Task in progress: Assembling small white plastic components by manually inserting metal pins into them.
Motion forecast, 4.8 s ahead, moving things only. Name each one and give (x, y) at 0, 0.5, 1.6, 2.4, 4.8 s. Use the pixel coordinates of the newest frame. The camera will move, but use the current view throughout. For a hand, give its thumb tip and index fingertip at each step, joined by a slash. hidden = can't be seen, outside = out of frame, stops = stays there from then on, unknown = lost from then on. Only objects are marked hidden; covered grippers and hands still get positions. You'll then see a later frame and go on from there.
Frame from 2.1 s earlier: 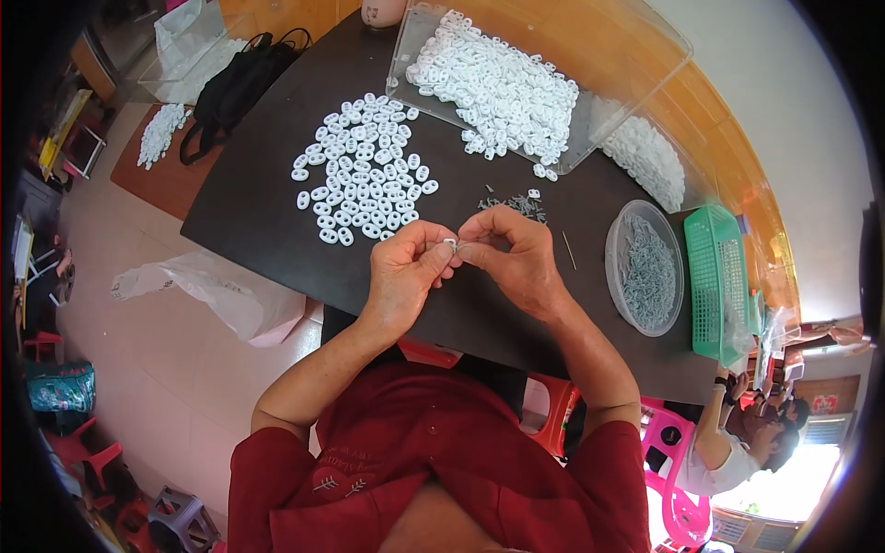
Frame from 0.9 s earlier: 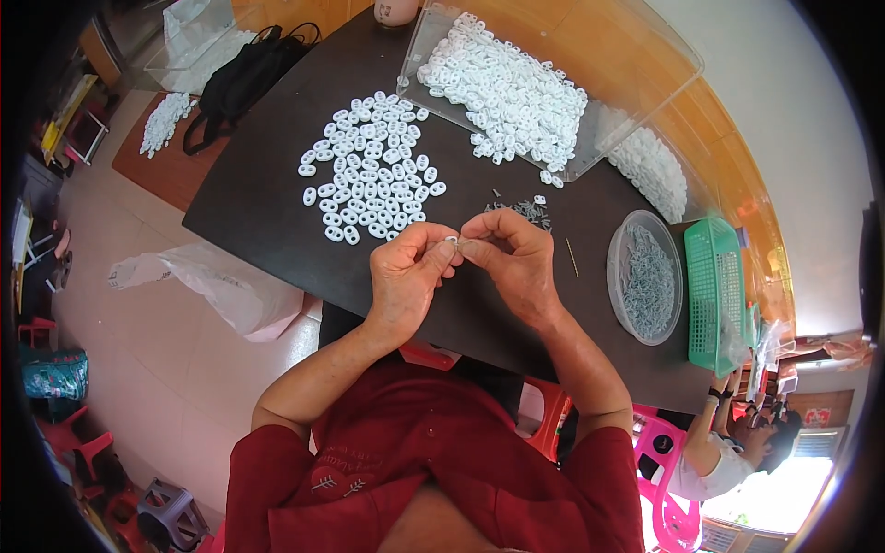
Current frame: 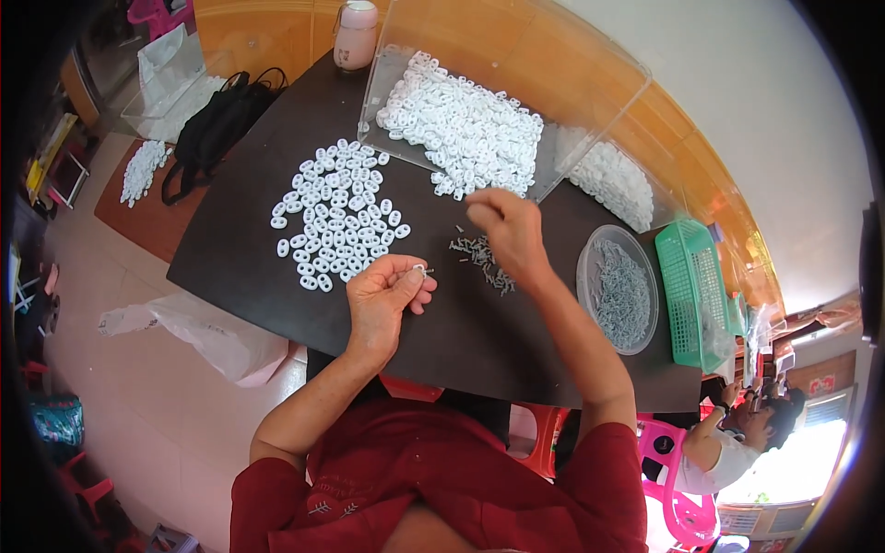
small white plastic insert: (419, 270) hidden hidden (422, 288) (436, 299)
white oval two-hole shell: hidden hidden (492, 206) (446, 279) (439, 290)
right hand: (473, 211)/(470, 204) (477, 187)/(469, 180) (490, 219)/(498, 216) (454, 274)/(447, 267) (442, 306)/(444, 280)

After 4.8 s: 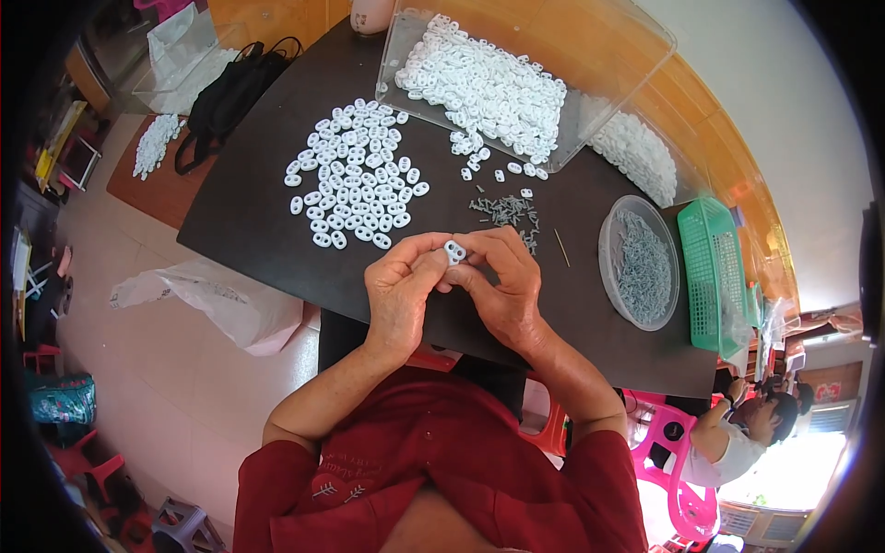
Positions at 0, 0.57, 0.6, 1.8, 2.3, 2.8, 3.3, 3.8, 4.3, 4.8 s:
small white plastic insert: (452, 260) (451, 268) (451, 268) (448, 270) (448, 270) (448, 268) (448, 269) (444, 271) stops
white oval two-hole shell: (455, 250) (452, 258) (453, 258) (448, 259) (450, 261) (449, 260) (449, 260) (446, 261) stops
left hand: (444, 255)/(451, 239) (441, 262)/(445, 237) (442, 262)/(446, 238) (439, 262)/(444, 243) (440, 264)/(446, 248) (439, 260)/(446, 249) (439, 268)/(448, 244) (434, 263)/(443, 248) stops
right hand: (458, 268)/(461, 239) (454, 275)/(456, 247) (453, 275)/(456, 247) (448, 279)/(451, 255) stops

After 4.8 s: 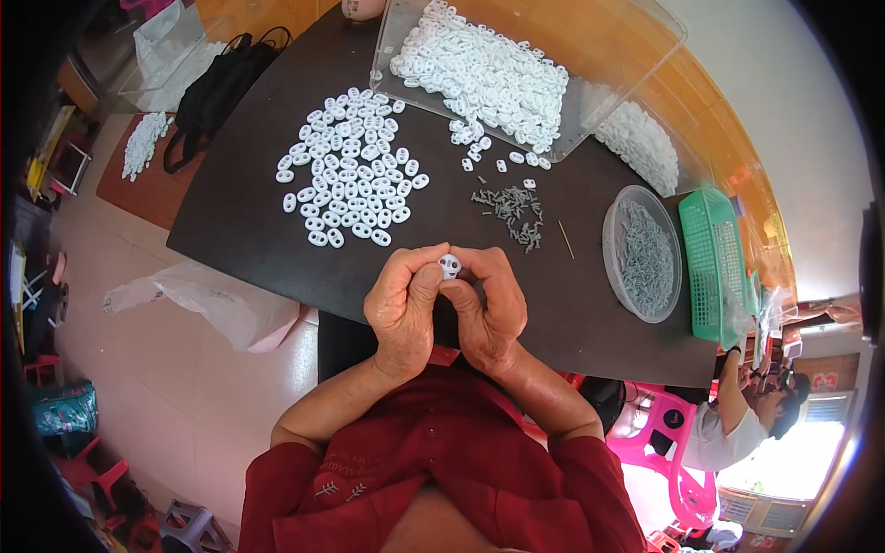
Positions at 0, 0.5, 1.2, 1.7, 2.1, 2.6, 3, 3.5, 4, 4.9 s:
white oval two-hole shell: (449, 264) (452, 277) (496, 260) hidden hidden hidden hidden hidden hidden hidden
small white plastic insert: (466, 165) (466, 165) (466, 165) (466, 165) (466, 165) (468, 163) (470, 161) (465, 218) hidden hidden
left hand: (436, 267)/(444, 251) (438, 277)/(447, 265) (465, 272)/(467, 236) (440, 232)/(444, 215) (458, 183)/(467, 174) (443, 163)/(447, 153) (449, 156)/(452, 145) (460, 219)/(462, 218) (453, 232)/(454, 237) (457, 241)/(456, 245)
right hand: (447, 275)/(455, 253) (446, 281)/(460, 265) (511, 264)/(519, 254) (700, 129)/(704, 125) (555, 168)/(555, 159) (468, 162)/(465, 159) (478, 159)/(481, 158) (473, 221)/(469, 220) (534, 196)/(533, 189) (490, 177)/(494, 175)

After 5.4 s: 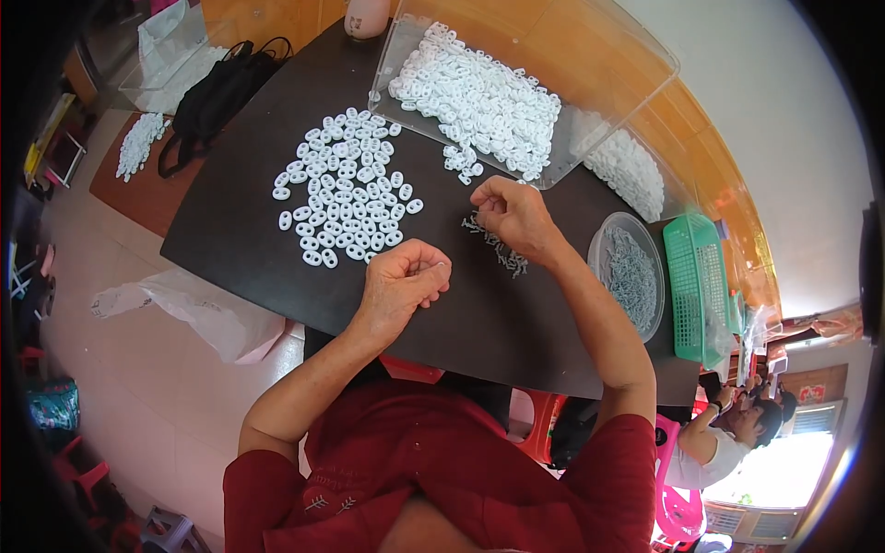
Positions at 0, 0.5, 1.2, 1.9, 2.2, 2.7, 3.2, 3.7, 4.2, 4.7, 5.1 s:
small white plastic insert: hidden (443, 266) (440, 278) (435, 281) (432, 283) (432, 282) (428, 286) (429, 277) (431, 278) (434, 272) (423, 269)
small grey metal pin: hidden (452, 265) (445, 275) (441, 277) hidden hidden hidden (438, 271) (438, 273) (441, 267) (431, 266)
white oval two-hole shell: (477, 169) (477, 169) (477, 169) (477, 169) (477, 169) (477, 169) (477, 169) (479, 174) (480, 178) (448, 258) (447, 263)
left hand: (447, 267)/(447, 268) (438, 262)/(448, 259) (438, 276)/(444, 270) (431, 281)/(437, 271) (427, 284)/(435, 270) (429, 283)/(434, 269) (424, 280)/(432, 266) (426, 277)/(434, 263) (427, 278)/(433, 265) (430, 270)/(438, 263) (418, 263)/(430, 260)
right hand: (484, 215)/(481, 204) (461, 270)/(461, 263) (454, 279)/(456, 274) (451, 282)/(450, 275) (444, 283)/(446, 281) (448, 276)/(445, 273) (437, 277)/(438, 281) (488, 170)/(484, 160) (486, 183)/(492, 176) (451, 261)/(445, 245) (454, 260)/(452, 249)

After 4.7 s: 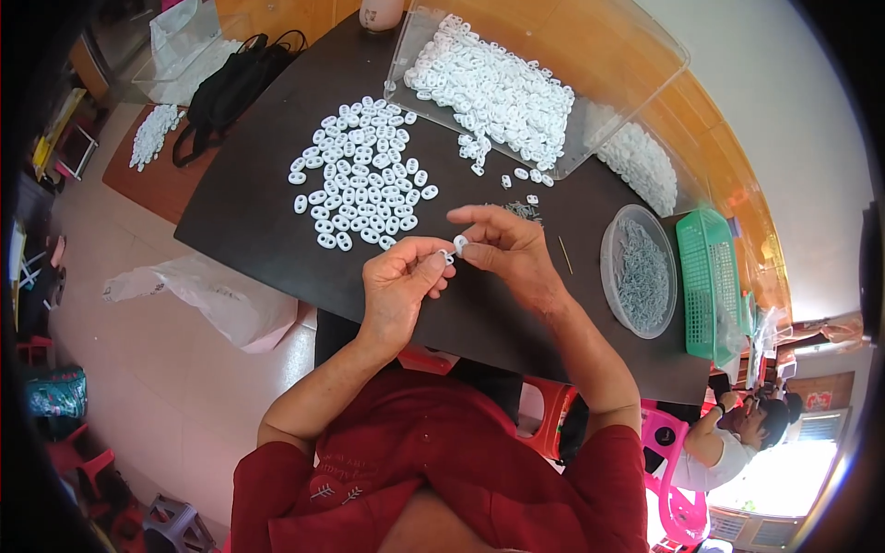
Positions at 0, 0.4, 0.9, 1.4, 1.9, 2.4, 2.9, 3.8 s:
white oval two-hole shell: (460, 245) (460, 250) (463, 260) (467, 247) (453, 254) (452, 246) (444, 249) (440, 251)
left hand: (442, 255)/(451, 249) (431, 249)/(443, 246) (428, 249)/(437, 246) (447, 268)/(452, 260) (437, 260)/(441, 249) (438, 269)/(442, 251) (437, 269)/(435, 242) (435, 270)/(432, 241)
right hand: (464, 248)/(458, 232) (467, 246)/(465, 236) (471, 260)/(470, 252) (479, 248)/(471, 241) (467, 252)/(461, 240) (467, 245)/(461, 235) (460, 249)/(456, 237) (454, 255)/(453, 242)

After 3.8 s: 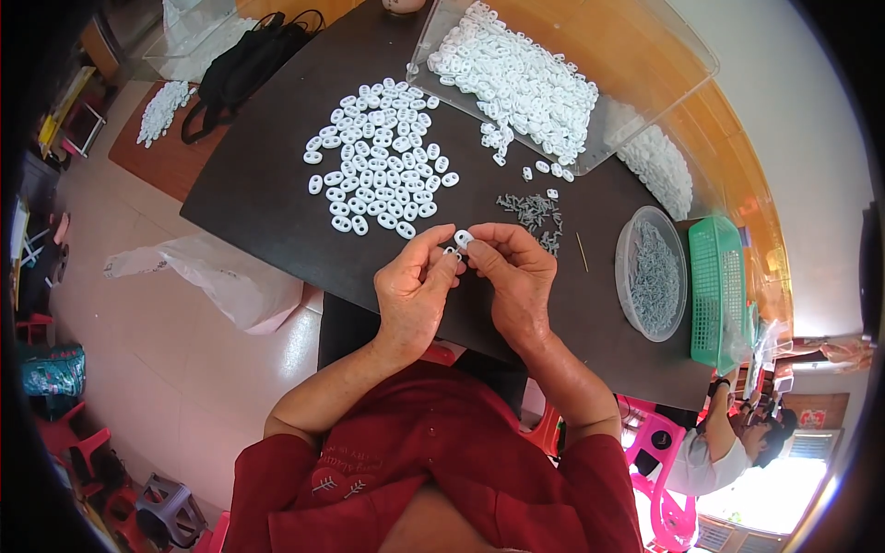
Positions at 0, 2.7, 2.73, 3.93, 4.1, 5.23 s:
small white plastic insert: (452, 253) (463, 258) (465, 258) (468, 262) (467, 268) (463, 272)
white oval two-hole shell: (463, 239) (465, 247) (466, 247) (470, 251) (469, 258) (465, 263)
left hand: (454, 258)/(452, 229) (453, 253)/(460, 230) (453, 255)/(461, 232) (457, 259)/(468, 238) (458, 264)/(465, 241) (451, 265)/(462, 246)
right hand: (476, 244)/(475, 230) (463, 270)/(473, 245) (465, 270)/(475, 245) (470, 271)/(480, 246) (469, 273)/(478, 247) (459, 275)/(472, 255)

